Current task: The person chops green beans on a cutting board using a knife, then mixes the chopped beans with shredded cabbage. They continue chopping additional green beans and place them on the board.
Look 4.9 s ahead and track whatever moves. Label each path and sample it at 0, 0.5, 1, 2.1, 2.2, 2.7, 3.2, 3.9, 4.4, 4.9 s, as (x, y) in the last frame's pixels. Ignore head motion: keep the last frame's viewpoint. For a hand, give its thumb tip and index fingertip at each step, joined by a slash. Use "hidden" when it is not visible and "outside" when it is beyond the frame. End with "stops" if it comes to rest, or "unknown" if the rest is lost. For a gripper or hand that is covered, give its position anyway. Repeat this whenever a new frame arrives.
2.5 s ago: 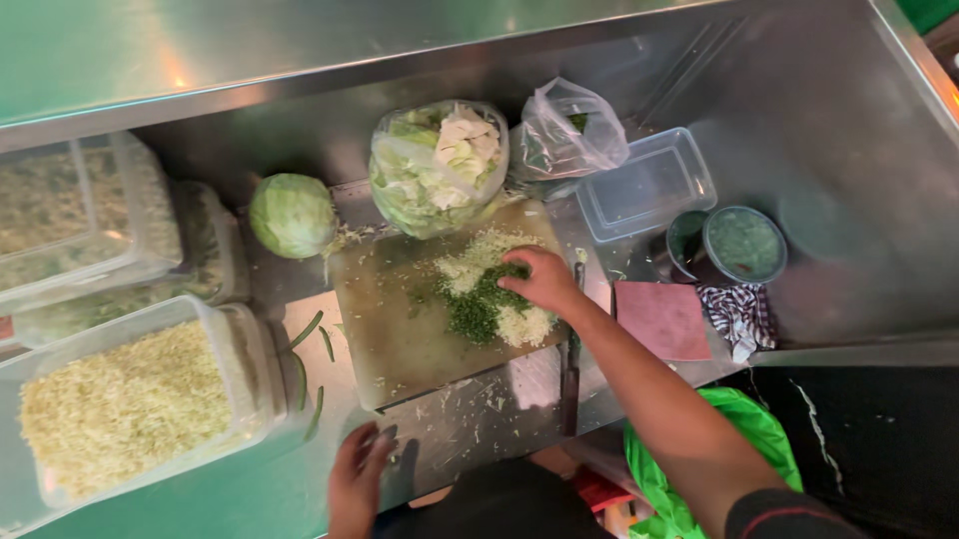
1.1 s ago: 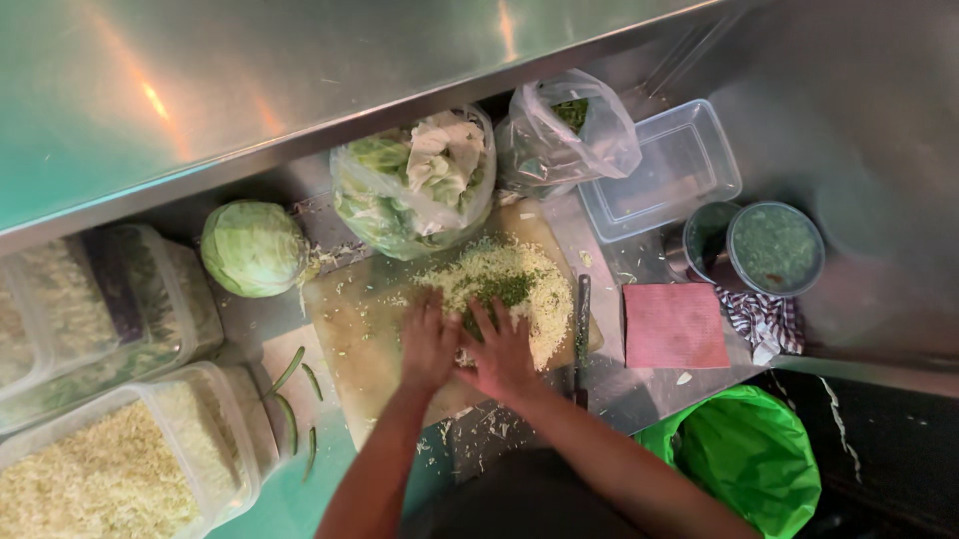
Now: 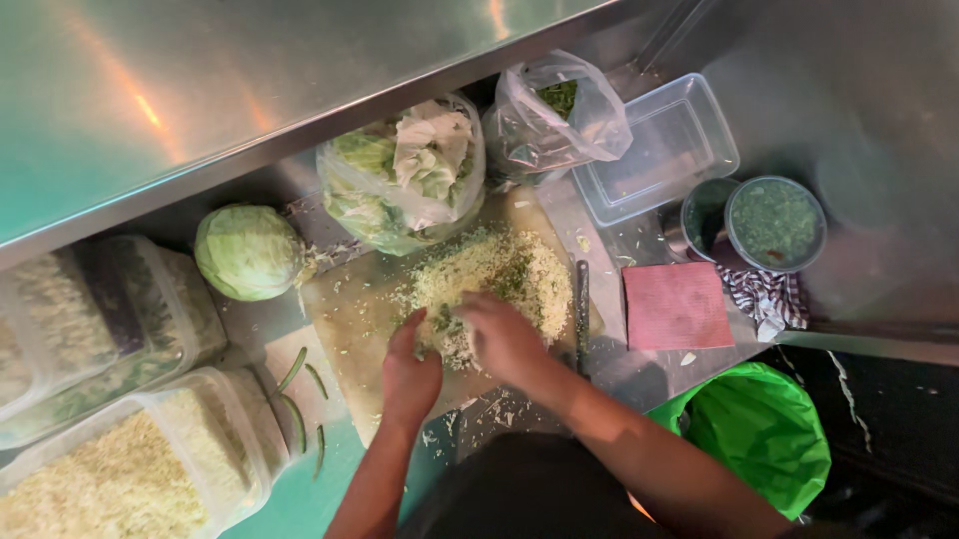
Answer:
pile of chopped cabbage and green beans: (491, 292) (476, 303) (475, 299) (466, 304) (462, 310) (476, 302) (479, 293) (493, 280) (483, 312) (476, 326)
long knife with dark handle: (581, 322) (581, 322) (581, 322) (581, 322) (581, 322) (581, 322) (581, 322) (581, 322) (581, 322) (602, 340)
green bean: (297, 422) (297, 422) (297, 422) (297, 422) (297, 422) (297, 422) (297, 422) (297, 422) (297, 422) (280, 392)
left hand: (429, 354)/(418, 315) (454, 378)/(393, 326) (428, 312)/(421, 285) (457, 346)/(439, 294) (456, 337)/(443, 292) (453, 377)/(402, 298) (499, 342)/(440, 276) (445, 297)/(427, 268) (343, 434)/(323, 421) (323, 408)/(302, 408)
right hand: (487, 333)/(463, 304) (496, 316)/(554, 278) (499, 270)/(498, 250) (485, 344)/(452, 312) (490, 335)/(459, 306) (516, 330)/(504, 270) (517, 298)/(506, 286) (442, 346)/(424, 321) (442, 350)/(428, 336) (579, 381)/(600, 374)

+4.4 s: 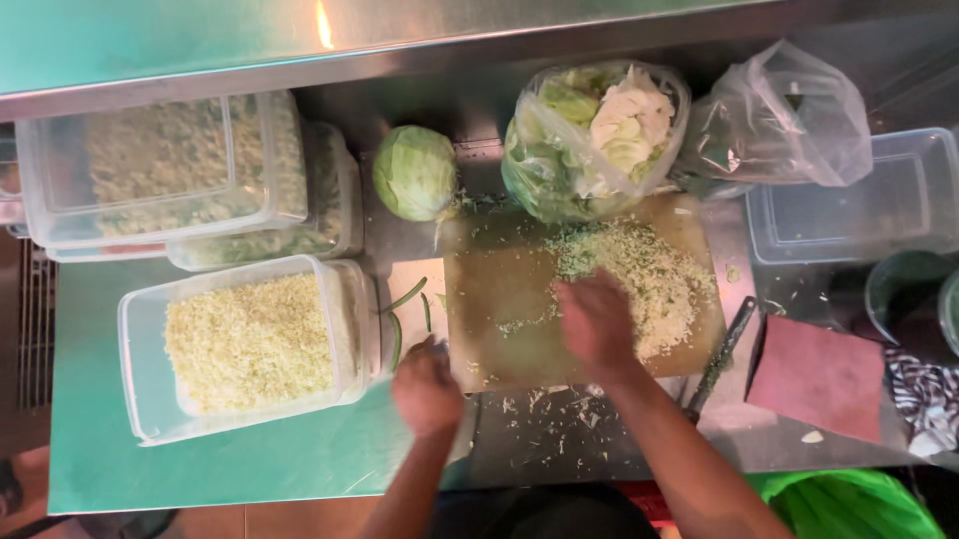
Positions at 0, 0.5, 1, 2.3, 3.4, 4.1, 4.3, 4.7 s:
pile of chopped cabbage and green beans: (641, 284) (625, 297) stops
long knife with dark handle: (721, 362) (728, 364) (574, 334) (558, 310) (522, 339) (540, 340) (534, 359) (528, 337)
green bean: (396, 340) (392, 295) (412, 343) (494, 319) (530, 350) (553, 352) (550, 349) (558, 341)
left hand: (449, 352)/(435, 334) (422, 325)/(404, 318) (426, 360)/(421, 354) (476, 317)/(499, 316) (510, 357)/(538, 356) (531, 369)/(547, 376) (529, 365)/(541, 375) (528, 360)/(551, 373)
right hand: (571, 309)/(563, 291) (686, 393)/(712, 395) (576, 363)/(591, 342) (571, 380)/(582, 358) (567, 436)/(573, 419) (583, 439)/(581, 420) (582, 443)/(580, 425) (576, 426)/(582, 422)

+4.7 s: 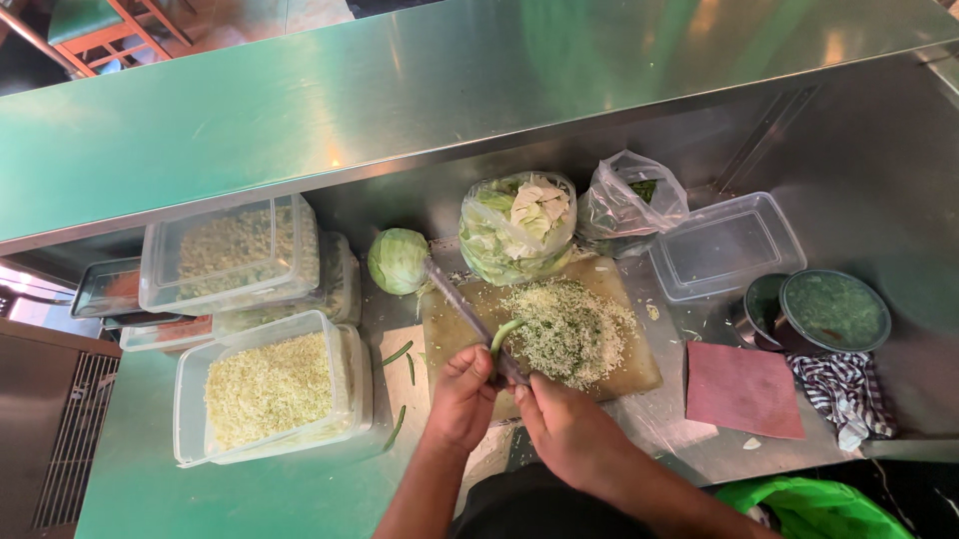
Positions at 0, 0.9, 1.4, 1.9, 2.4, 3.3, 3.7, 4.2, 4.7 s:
long knife with dark handle: (474, 322) hidden hidden hidden (492, 280) (481, 319) (479, 315) (471, 333) (462, 348)
green bean: (501, 335) hidden hidden hidden (482, 382) (501, 386) (502, 387) (499, 391) (499, 378)
left hand: (483, 355)/(502, 366) (468, 386)/(468, 382) unknown
right hand: (519, 395)/(528, 400) (439, 401)/(449, 397) unknown

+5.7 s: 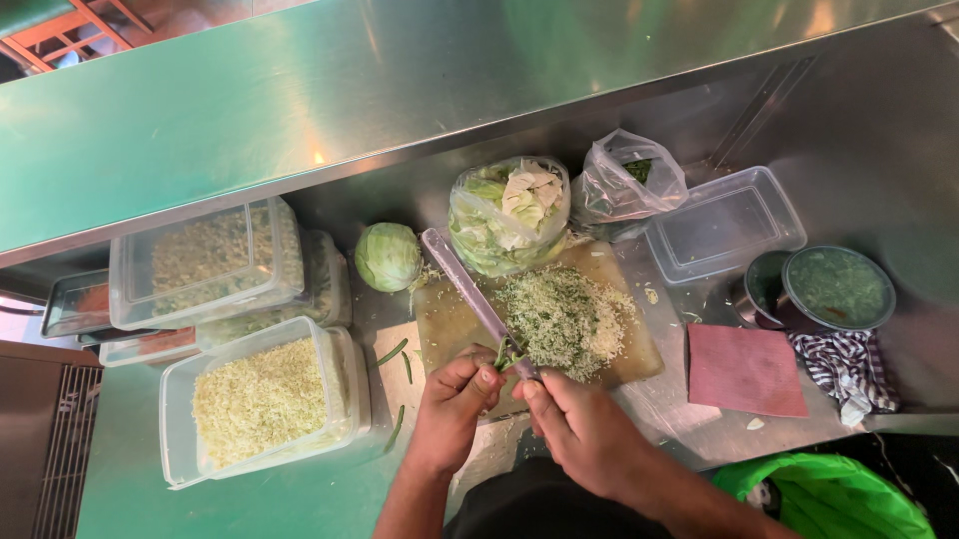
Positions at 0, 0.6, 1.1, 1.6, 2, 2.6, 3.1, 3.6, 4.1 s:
long knife with dark handle: (479, 304) (471, 309) (473, 317) (465, 328) (473, 317) (479, 316) (469, 334) (540, 348) (530, 348)
green bean: (506, 356) (510, 353) (509, 340) (508, 339) (504, 336) (511, 345) (511, 346) (468, 386) (487, 374)
green bean: (394, 430) (394, 430) (394, 430) (394, 430) (394, 430) (394, 430) (394, 430) (394, 430) (420, 429)
left hand: (495, 368)/(501, 385) (495, 370)/(497, 388) (485, 362)/(495, 363) (485, 367)/(492, 372) (486, 369)/(497, 368) (487, 374)/(495, 371) (494, 369)/(498, 378) (473, 401)/(472, 409) (412, 431)/(411, 431)
right hand: (531, 391)/(521, 397) (527, 397)/(515, 405) (525, 401)/(516, 412) (521, 405)/(516, 417) (525, 400)/(515, 411) (526, 399)/(516, 412) (524, 409)/(524, 425) (550, 375)/(541, 388) (557, 387)/(549, 400)

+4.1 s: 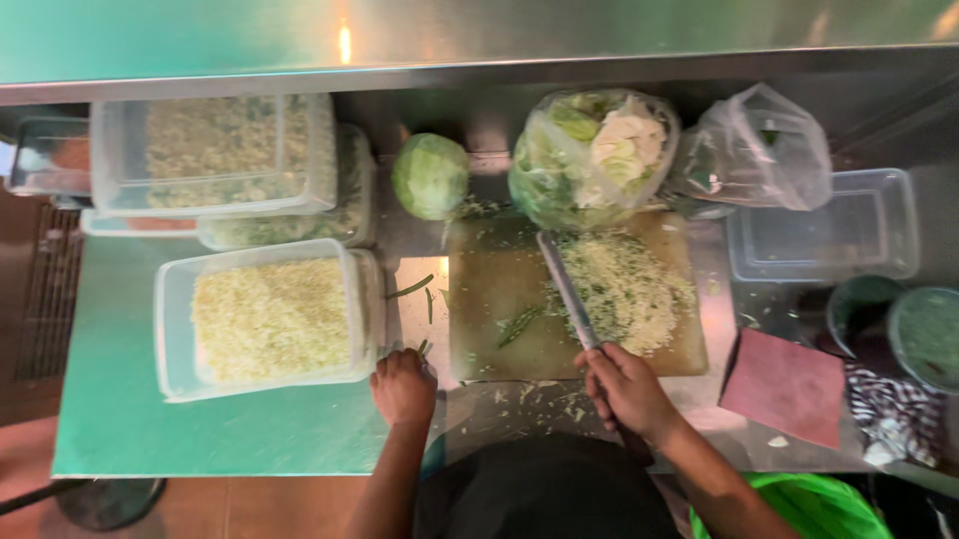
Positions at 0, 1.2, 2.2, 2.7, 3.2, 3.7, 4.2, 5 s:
long knife with dark handle: (574, 307) (557, 316) (549, 344) (442, 376) (353, 403) (429, 369) (621, 328) (652, 279)
green bean: (423, 349) (625, 425) hidden hidden hidden (391, 492) (524, 451) (733, 481)
left hand: (421, 361)/(420, 360) (552, 373)/(565, 361) (564, 356)/(563, 348) unknown
right hand: (596, 356)/(582, 367) (608, 419)/(593, 409) (481, 429)/(498, 435) unknown

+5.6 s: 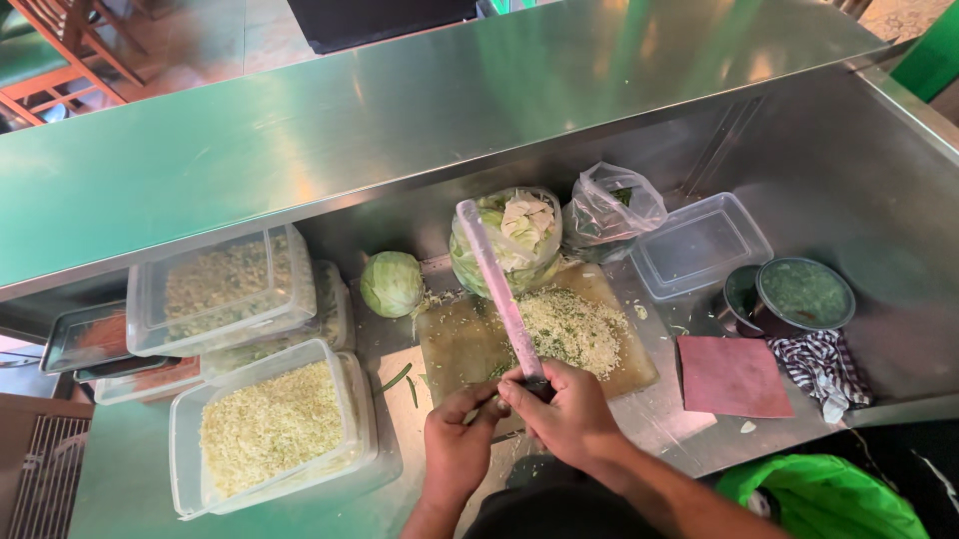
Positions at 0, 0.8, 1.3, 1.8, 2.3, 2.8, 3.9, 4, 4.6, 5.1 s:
long knife with dark handle: (503, 299) (441, 354) (441, 363) (441, 364) (442, 373) (452, 355) (455, 355) (454, 356) (472, 375) (541, 373)
green bean: (479, 410) (462, 404) (460, 405) (474, 401) (469, 390) (473, 370) (477, 352) (478, 353) (484, 363) (490, 403)
left hand: (502, 403)/(504, 387) (473, 408)/(476, 404) (475, 409)/(476, 404) (473, 411)/(473, 404) (462, 405)/(462, 390) (458, 384)/(458, 367) (455, 384)/(467, 389) (455, 383)/(467, 388) (471, 383)/(488, 389) (470, 431)/(470, 442)
right hand: (507, 392)/(506, 385) (509, 429)/(502, 431) (507, 434)/(513, 437) (504, 438)/(507, 440) (509, 441)/(502, 448) (511, 423)/(506, 437) (511, 423)/(504, 438) (510, 424)/(504, 441) (510, 413)/(516, 434) (564, 402)/(560, 420)

